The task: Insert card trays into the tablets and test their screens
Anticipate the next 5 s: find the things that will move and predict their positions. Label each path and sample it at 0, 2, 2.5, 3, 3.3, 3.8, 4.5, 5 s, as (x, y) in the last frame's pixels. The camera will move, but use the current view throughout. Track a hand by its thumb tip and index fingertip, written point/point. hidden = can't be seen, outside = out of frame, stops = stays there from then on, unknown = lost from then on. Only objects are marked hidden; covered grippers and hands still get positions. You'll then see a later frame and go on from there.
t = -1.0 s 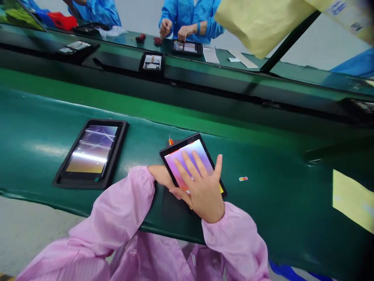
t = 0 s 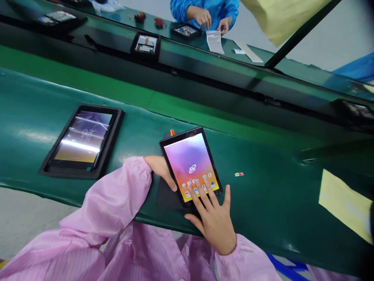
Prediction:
black tablet: (191, 167) hidden hidden (185, 148) (192, 147) (203, 158) (212, 171) (214, 173)
small orange card tray: (172, 133) hidden hidden (140, 145) (175, 108) (206, 116) (219, 136) hidden
right hand: (185, 211)/(188, 186) (156, 194)/(167, 167) (177, 168)/(189, 146) (190, 186)/(193, 165) (235, 156)/(221, 142) (247, 157)/(218, 146) (227, 139)/(221, 139) (227, 139)/(216, 144)

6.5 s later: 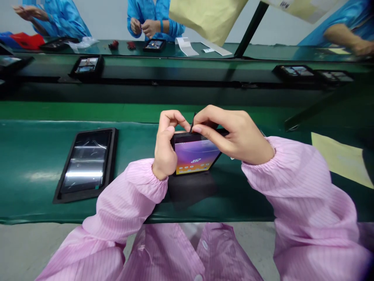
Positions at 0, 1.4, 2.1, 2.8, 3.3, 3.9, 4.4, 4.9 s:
black tablet: (196, 154) (184, 170) (196, 101) (207, 96) stops
black foam tray: (193, 186) (189, 172) (199, 107) (209, 104) stops
black tablet: (87, 162) (87, 162) (87, 162) (173, 170) (185, 168) (187, 173) (193, 135) (193, 136)
black foam tray: (88, 165) (88, 165) (88, 165) (174, 173) (186, 171) (187, 177) (191, 180) (191, 180)
small orange card tray: hidden (216, 159) (209, 117) (192, 170) (196, 164) (206, 164) (212, 144) (213, 135)
left hand: (173, 124)/(181, 122) (172, 167)/(162, 152) (197, 105)/(185, 103) (172, 163)/(154, 147) (187, 164)/(177, 139) (186, 167)/(179, 140) (190, 139)/(187, 106) (197, 106)/(185, 109)
right hand: (196, 128)/(191, 131) (221, 158)/(219, 161) (211, 113)/(213, 121) (197, 166)/(196, 169) (201, 163)/(198, 165) (213, 161)/(207, 163) (220, 143)/(214, 146) (207, 150)/(203, 153)

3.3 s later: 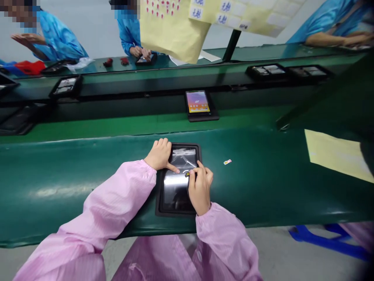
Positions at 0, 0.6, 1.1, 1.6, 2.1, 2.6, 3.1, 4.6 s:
black tablet: (179, 178) (181, 183) (179, 148) (178, 149) (175, 166) (169, 172) (165, 167) (181, 156)
black foam tray: (179, 181) (181, 188) (184, 190) stops
black tablet: (19, 118) (19, 118) (19, 118) (19, 118) (19, 118) (19, 118) (19, 118) (66, 114)
black foam tray: (19, 122) (19, 122) (19, 122) (19, 122) (19, 122) (19, 122) (19, 122) (69, 118)
small orange card tray: (188, 174) (197, 173) (198, 155) (195, 147) (189, 135) (173, 144) hidden hidden
left hand: (180, 174)/(170, 149) (179, 177)/(172, 151) (178, 151)/(170, 122) (178, 122)/(169, 125) (176, 142)/(174, 143) (155, 142)/(158, 146) (154, 138)/(157, 143) (80, 130)/(77, 128)
right hand: (192, 173)/(190, 175) (203, 171)/(198, 173) (204, 154)/(200, 157) (194, 161)/(190, 164) (186, 135)/(187, 136) (168, 150)/(169, 155) (166, 149)/(167, 156) (208, 144)/(205, 140)

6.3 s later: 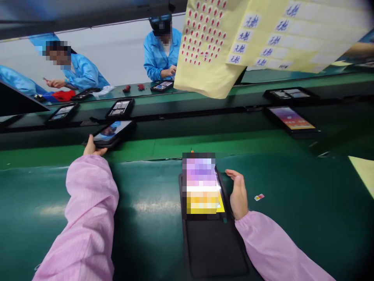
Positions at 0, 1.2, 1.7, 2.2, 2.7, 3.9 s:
black tablet: (203, 186) (203, 186) (206, 184) (203, 232) stops
black foam tray: (213, 234) (213, 234) (233, 229) (246, 223) (220, 262) (220, 262)
small orange card tray: (193, 151) (193, 151) (185, 158) (160, 238) stops
right hand: (239, 176)/(228, 171) (198, 268)/(221, 216) (255, 269)/(273, 221) (238, 247)/(240, 212) (176, 273)/(185, 230) outside/(195, 248)

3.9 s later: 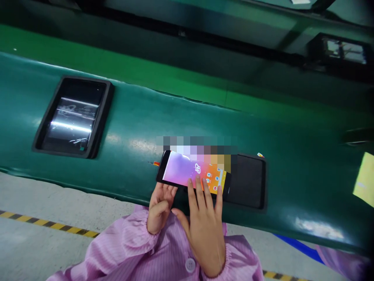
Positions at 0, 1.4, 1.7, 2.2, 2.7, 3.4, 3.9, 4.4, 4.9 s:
black tablet: (195, 172) (204, 149) (204, 148) (225, 159) (272, 237) (263, 247) (221, 164) (222, 164) (212, 156)
small orange card tray: (157, 164) (204, 109) (202, 108) (228, 103) (244, 132) hidden (226, 104) (260, 115) (248, 162)
left hand: (173, 205)/(168, 168) (190, 105)/(196, 107) (189, 107)/(200, 111) (201, 100)/(220, 99) (216, 172)/(259, 163) (214, 205)/(250, 180) (193, 119)/(214, 121) (187, 123)/(211, 127) (187, 115)/(207, 118)
right hand: (173, 208)/(187, 180) (197, 143)/(203, 127) (191, 167)/(200, 148) (244, 174)/(242, 156) unknown

